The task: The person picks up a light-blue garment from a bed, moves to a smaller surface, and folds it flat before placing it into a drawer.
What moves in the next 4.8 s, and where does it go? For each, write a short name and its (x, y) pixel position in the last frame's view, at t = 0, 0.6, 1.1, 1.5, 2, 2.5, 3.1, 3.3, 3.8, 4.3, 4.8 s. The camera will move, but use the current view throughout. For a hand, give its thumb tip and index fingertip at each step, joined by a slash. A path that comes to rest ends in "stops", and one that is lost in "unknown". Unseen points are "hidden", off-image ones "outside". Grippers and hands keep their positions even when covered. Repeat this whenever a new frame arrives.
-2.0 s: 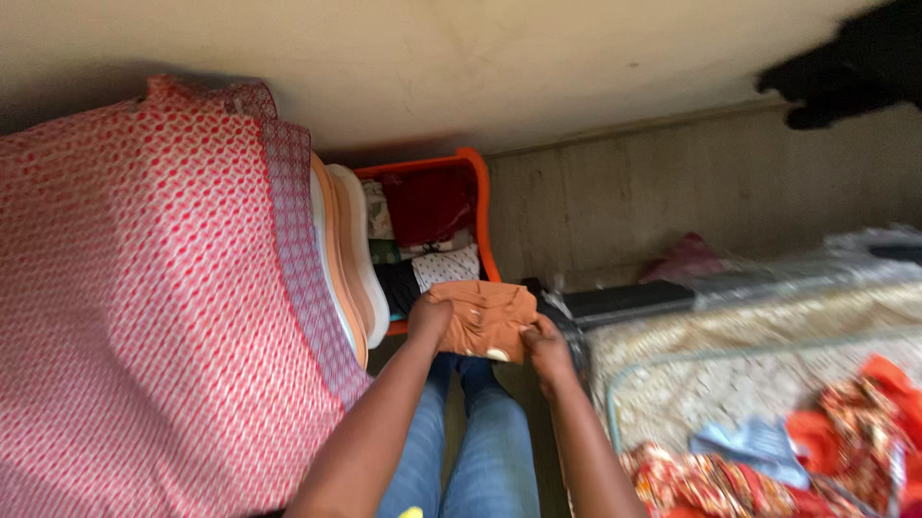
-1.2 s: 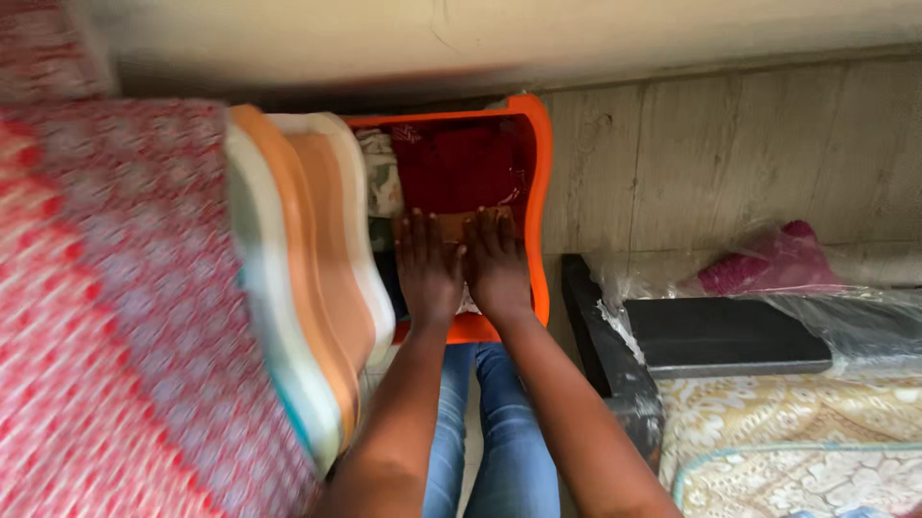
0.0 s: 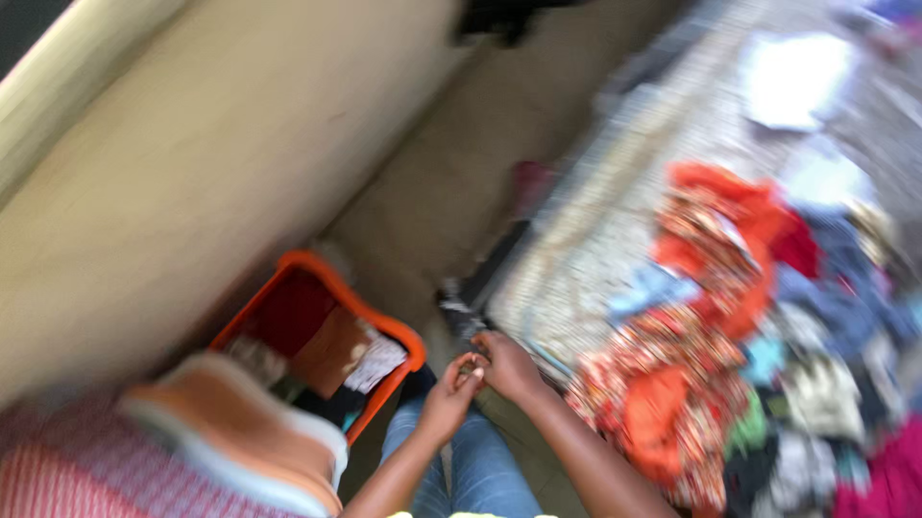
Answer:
light-blue plaid T-shirt: (764, 357) (764, 357) (764, 357) (764, 357) (764, 357) (764, 357) (920, 394) (838, 451) (883, 420) outside (680, 513)
left hand: (479, 371)/(476, 355) (611, 409)/(597, 389) (760, 517)/(746, 493) outside/(827, 517) (762, 327)/(751, 304) (755, 380)/(742, 371) (890, 468)/(905, 449) outside outside/(898, 407) (918, 465)/outside (733, 450)/(752, 421)
right hand: (474, 359)/(476, 340) (626, 469)/(635, 450) (692, 492)/(694, 482) (741, 479)/(734, 464) (711, 476)/(702, 467) (745, 466)/(736, 460) (861, 478)/(806, 443) (899, 454)/(866, 428) outside/(856, 485) outside outside

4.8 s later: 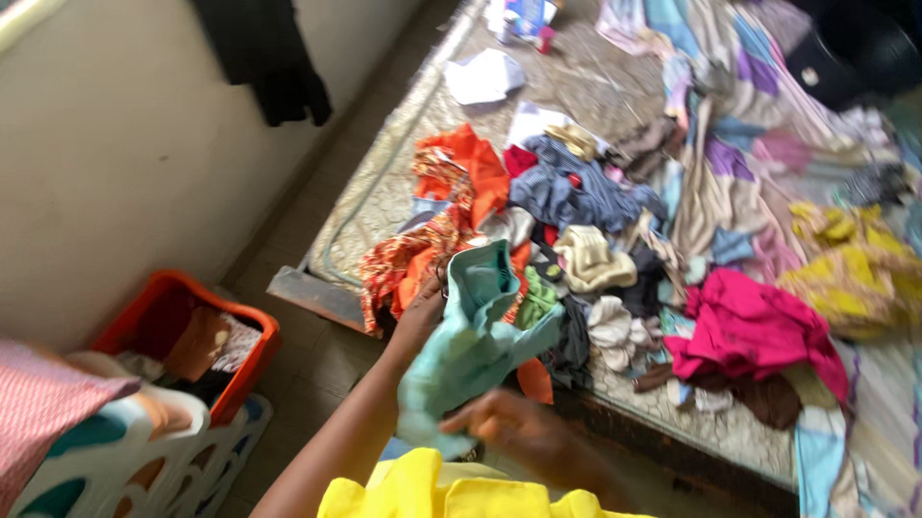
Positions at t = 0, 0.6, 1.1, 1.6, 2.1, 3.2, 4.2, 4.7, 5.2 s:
light-blue plaid T-shirt: (468, 345) (261, 411) outside outside outside outside outside outside outside
left hand: (456, 282)/(471, 270) (112, 362)/(208, 353) outside unknown
right hand: (493, 434)/(479, 436) (314, 372)/(301, 343) outside outside outside outside outside outside outside

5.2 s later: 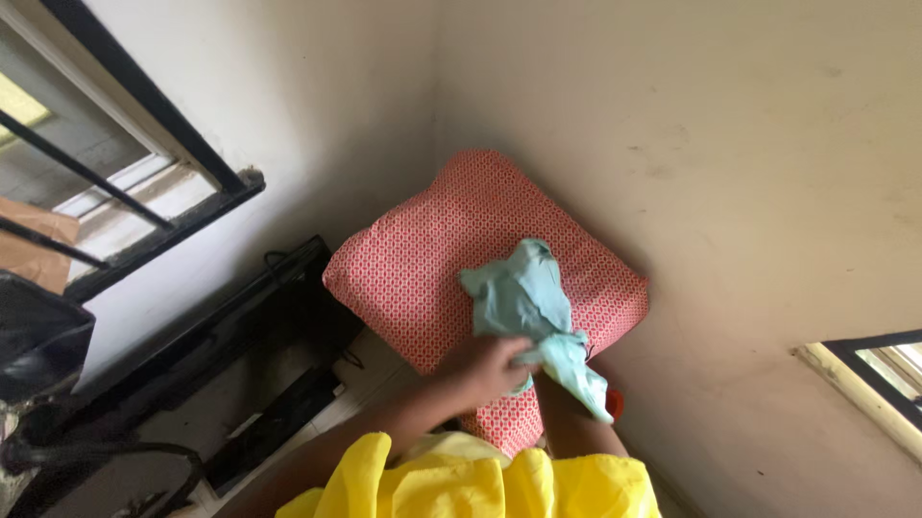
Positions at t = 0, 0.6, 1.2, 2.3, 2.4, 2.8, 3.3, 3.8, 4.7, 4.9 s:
light-blue plaid T-shirt: (530, 309) (507, 320) (547, 316) (516, 315) (511, 317) (491, 306) (504, 318) (521, 315) (462, 252) (460, 253)
left hand: (540, 378)/(529, 370) (487, 260)/(482, 272) (479, 322)/(457, 359) (506, 304)/(503, 205) (485, 322)/(504, 226) (467, 259)/(475, 266) (521, 344)/(542, 309) (456, 339)/(465, 301) (399, 300)/(385, 278) (387, 298)/(380, 274)
right hand: (505, 268)/(493, 261) (499, 296)/(477, 289) (616, 271)/(598, 266) (499, 327)/(502, 305) (520, 302)/(514, 298) (546, 296)/(551, 286) (486, 320)/(479, 299) (583, 299)/(582, 285) (552, 304)/(551, 300) (542, 313)/(531, 311)

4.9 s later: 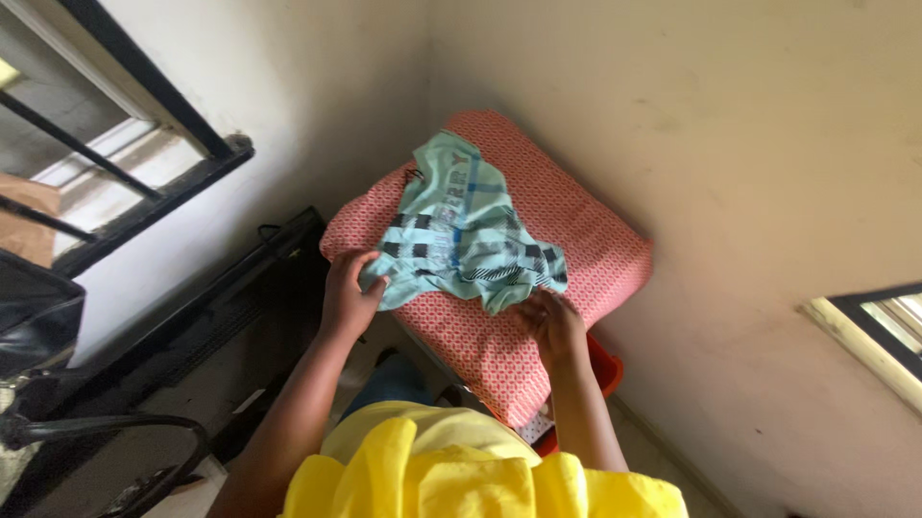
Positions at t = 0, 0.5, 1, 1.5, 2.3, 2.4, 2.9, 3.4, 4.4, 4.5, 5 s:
light-blue plaid T-shirt: (461, 233) (498, 242) (490, 254) (491, 262) (478, 265) (479, 267) (543, 246) (745, 123) (554, 253) (552, 257) (537, 272)
left hand: (386, 280)/(378, 256) (413, 314)/(405, 306) (432, 314)/(414, 310) (406, 297)/(410, 305) (393, 301)/(395, 286) (392, 304)/(394, 290) (412, 233)/(415, 184) unknown
right hand: (546, 294)/(535, 292) (597, 315)/(605, 314) (562, 346)/(573, 320) (566, 357)/(587, 291) (560, 332)/(599, 298) (565, 334)/(596, 308) (747, 290)/(753, 272) outside (604, 375)/(611, 390) (613, 386)/(612, 399) (575, 354)/(586, 338)

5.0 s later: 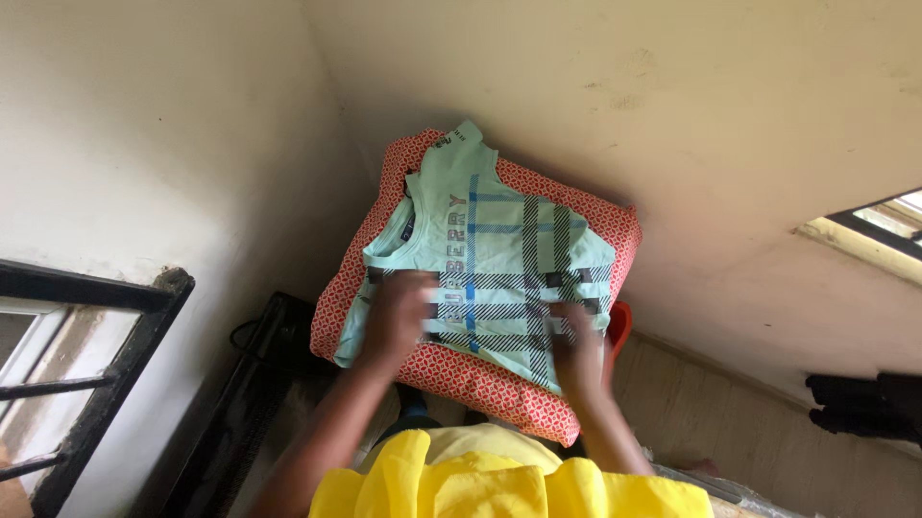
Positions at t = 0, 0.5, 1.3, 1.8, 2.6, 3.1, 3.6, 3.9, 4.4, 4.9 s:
light-blue plaid T-shirt: (487, 266) (490, 266) (476, 264) (476, 268) (486, 265) (481, 286) (501, 265) (509, 264) (505, 262) (502, 268)
left hand: (416, 299)/(422, 284) (474, 307)/(469, 273) (473, 308)/(469, 275) (469, 311)/(465, 277) (471, 307)/(467, 274) (611, 282)/(603, 268) (633, 222)/(632, 219) (644, 216)/(635, 212) (640, 214)/(638, 209) (625, 280)/(636, 248)
right hand: (553, 328)/(557, 309) (545, 281)/(571, 252) (558, 299)/(560, 292) (569, 265)/(569, 255) (624, 275)/(614, 290) (576, 386)/(582, 379) (579, 401)/(587, 384) (583, 395)/(590, 376) (576, 384)/(576, 385) (593, 375)/(614, 370)

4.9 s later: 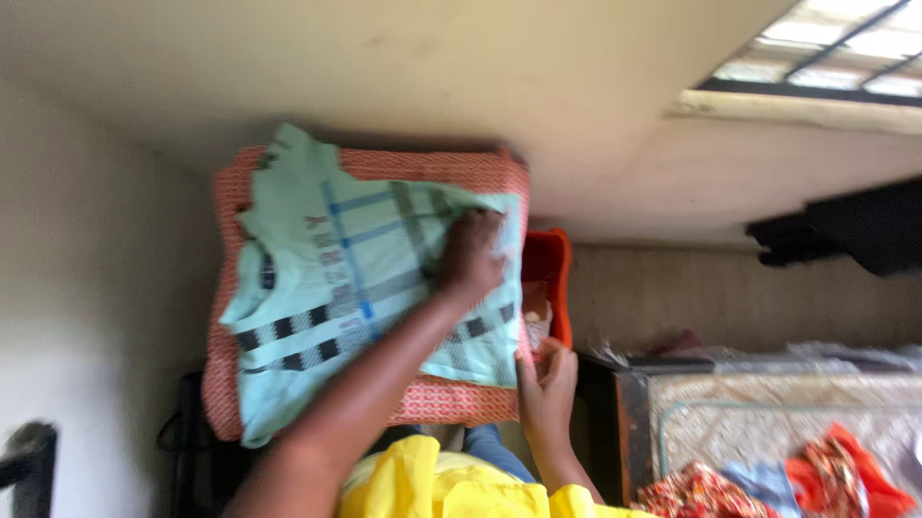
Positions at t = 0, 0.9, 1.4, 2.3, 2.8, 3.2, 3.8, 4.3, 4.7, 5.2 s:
light-blue plaid T-shirt: (377, 285) (386, 301) (381, 307) (385, 299) (371, 291) (366, 278) (322, 290) (287, 306) (276, 321) (275, 315)
left hand: (511, 244)/(509, 207) (342, 252)/(311, 214) (316, 203)/(261, 181) (375, 247)/(366, 232) (305, 243)/(261, 209) (376, 320)/(365, 284) (259, 371)/(228, 343) (190, 450)/(138, 442) (180, 464)/(150, 453) (154, 436)/(153, 429)
right hand: (513, 356)/(532, 341) (404, 264)/(415, 222) (461, 228)/(507, 200) (389, 245)/(396, 212) (420, 244)/(443, 201) (383, 320)/(381, 284) (395, 324)/(407, 278) (375, 333)/(391, 285) (259, 435)/(240, 411) (234, 434)/(211, 437)

